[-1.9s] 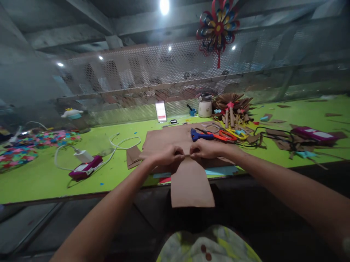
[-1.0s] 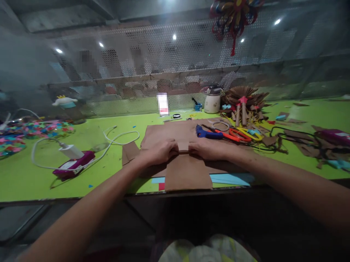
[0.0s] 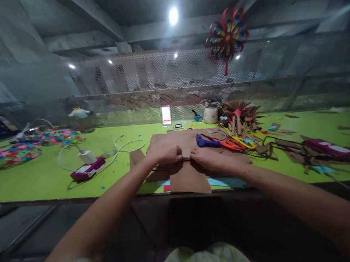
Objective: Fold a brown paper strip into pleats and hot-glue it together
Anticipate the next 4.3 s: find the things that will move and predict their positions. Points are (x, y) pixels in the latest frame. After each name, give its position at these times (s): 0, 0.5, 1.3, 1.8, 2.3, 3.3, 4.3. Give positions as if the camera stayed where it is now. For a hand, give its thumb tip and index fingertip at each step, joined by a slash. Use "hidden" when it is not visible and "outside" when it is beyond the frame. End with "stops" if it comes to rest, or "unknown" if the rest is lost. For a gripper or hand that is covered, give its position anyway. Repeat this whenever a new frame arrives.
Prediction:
right hand: (196, 162)/(193, 163) (193, 154)/(191, 155) (193, 155)/(194, 157) (192, 154)/(191, 156) (198, 143)/(188, 139) (187, 155)/(185, 156) (190, 158)/(188, 159)

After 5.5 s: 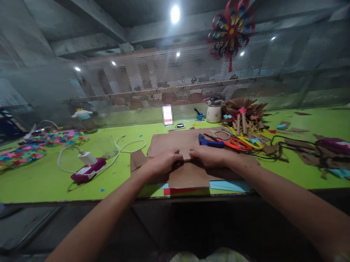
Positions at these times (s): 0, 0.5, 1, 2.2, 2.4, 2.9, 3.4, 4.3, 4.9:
brown paper strip with pleated end: (188, 173) (191, 172) (189, 174) (190, 173) (190, 173) (186, 182) (182, 171) (185, 175) (187, 172)
right hand: (198, 161)/(195, 162) (195, 149)/(195, 151) (191, 151)/(189, 151) (195, 150)/(198, 155) (196, 150)/(196, 155) (197, 156)/(185, 148) (190, 153)/(188, 156) (191, 157)/(189, 157) (192, 157)/(190, 160)

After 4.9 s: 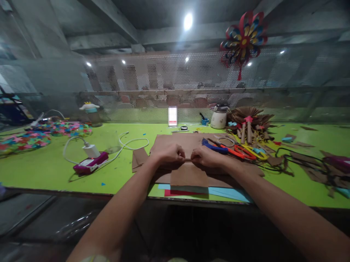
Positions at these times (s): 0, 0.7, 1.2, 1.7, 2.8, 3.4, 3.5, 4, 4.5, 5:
brown paper strip with pleated end: (189, 175) (189, 172) (189, 173) (192, 174) (196, 169) (196, 168) (197, 168) (201, 169) stops
left hand: (184, 160)/(184, 160) (180, 160)/(182, 161) (178, 161)/(184, 161) (183, 160)/(182, 162) (192, 151)/(191, 156) (193, 151)/(193, 154) (192, 151)/(193, 154) (192, 151)/(192, 155) (194, 154)/(195, 156) (192, 152)/(190, 157)
right hand: (195, 160)/(192, 163) (199, 161)/(195, 162) (202, 163)/(197, 164) (198, 162)/(197, 164) (202, 151)/(194, 143) (200, 149)/(201, 154) (200, 149)/(202, 154) (200, 149)/(198, 151) (199, 152)/(197, 152) (200, 149)/(197, 150)

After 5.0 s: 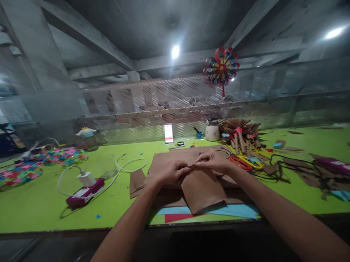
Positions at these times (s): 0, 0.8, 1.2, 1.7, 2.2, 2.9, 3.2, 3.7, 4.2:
brown paper strip with pleated end: (202, 188) (178, 168) (194, 196) (191, 194) (191, 192) (192, 194) (192, 194) (190, 187) (192, 190)
left hand: (190, 169)/(189, 174) (190, 167)/(193, 178) (191, 171)/(190, 173) (187, 177)/(184, 178) (182, 179)/(183, 179) (182, 180)/(180, 182) (182, 181)/(182, 183) (191, 167)/(185, 175) (190, 170)/(192, 173)
right hand: (198, 166)/(196, 167) (198, 166)/(194, 165) (193, 176)/(195, 179) (197, 178)/(195, 177) (199, 179)/(196, 180) (200, 182)/(200, 182) (200, 183)/(199, 184) (198, 169)/(196, 170) (194, 169)/(191, 165)

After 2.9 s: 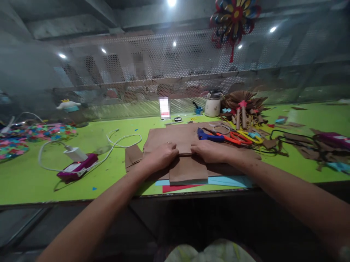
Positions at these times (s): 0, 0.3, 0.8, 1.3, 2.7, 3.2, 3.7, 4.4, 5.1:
brown paper strip with pleated end: (188, 167) (188, 167) (186, 161) (189, 164) (194, 154) (199, 168) (190, 158) (186, 165) (191, 164)
left hand: (178, 155)/(176, 157) (178, 156)/(177, 157) (188, 141)/(182, 150) (187, 144)/(189, 148) unknown
right hand: (197, 156)/(196, 157) (197, 157)/(196, 158) (195, 143)/(193, 145) (191, 144)/(189, 140) (200, 136)/(199, 138) (207, 149)/(193, 138) (198, 140)/(192, 144) (194, 150)/(193, 151) (195, 153)/(193, 154)

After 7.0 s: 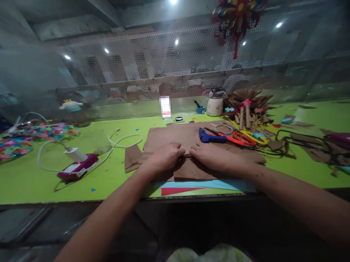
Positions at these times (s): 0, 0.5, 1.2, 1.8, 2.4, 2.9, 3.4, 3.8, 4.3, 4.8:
brown paper strip with pleated end: (190, 167) (185, 167) (190, 164) (191, 167) (193, 160) (192, 167) (181, 155) (188, 166) stops
left hand: (182, 157)/(181, 158) (186, 146)/(180, 154) (190, 150)/(192, 151) (187, 152)/(185, 154) (182, 147)/(179, 152) (180, 152)/(180, 155) (179, 137)/(185, 143) (183, 148)/(181, 150) (183, 153)/(181, 154) (185, 154)/(183, 154)
right hand: (197, 155)/(195, 157) (193, 151)/(188, 151) (193, 147)/(196, 153) (196, 148)/(196, 151) (200, 142)/(203, 150) (203, 154)/(185, 139) (195, 144)/(192, 146) (188, 150)/(187, 152) (192, 154)/(191, 154) (192, 154)/(192, 155)

